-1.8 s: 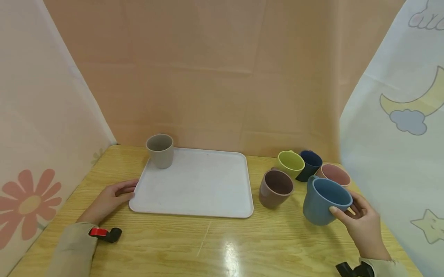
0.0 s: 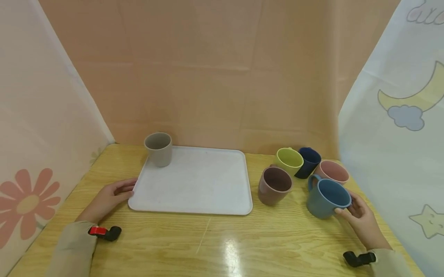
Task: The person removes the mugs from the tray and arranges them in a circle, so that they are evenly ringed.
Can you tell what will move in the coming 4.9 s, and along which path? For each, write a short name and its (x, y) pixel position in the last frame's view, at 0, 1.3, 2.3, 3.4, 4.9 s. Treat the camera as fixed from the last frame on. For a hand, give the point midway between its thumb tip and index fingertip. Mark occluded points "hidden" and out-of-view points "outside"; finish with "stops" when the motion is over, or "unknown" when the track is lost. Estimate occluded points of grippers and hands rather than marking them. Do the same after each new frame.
gray-beige mug: (159, 149) (159, 149) (159, 149) (159, 149) (180, 170)
right hand: (347, 199) (243, 174) (175, 151) (161, 144) (184, 166)

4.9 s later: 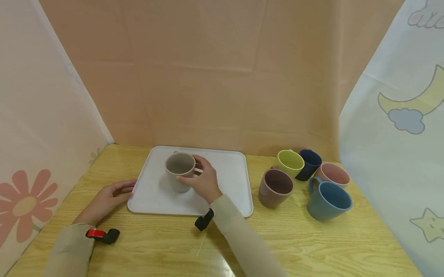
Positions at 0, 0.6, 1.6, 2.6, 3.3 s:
gray-beige mug: (180, 171) (205, 182) (278, 223) (307, 217) (305, 211)
right hand: (184, 168) (212, 180) (293, 222) (322, 219) (320, 216)

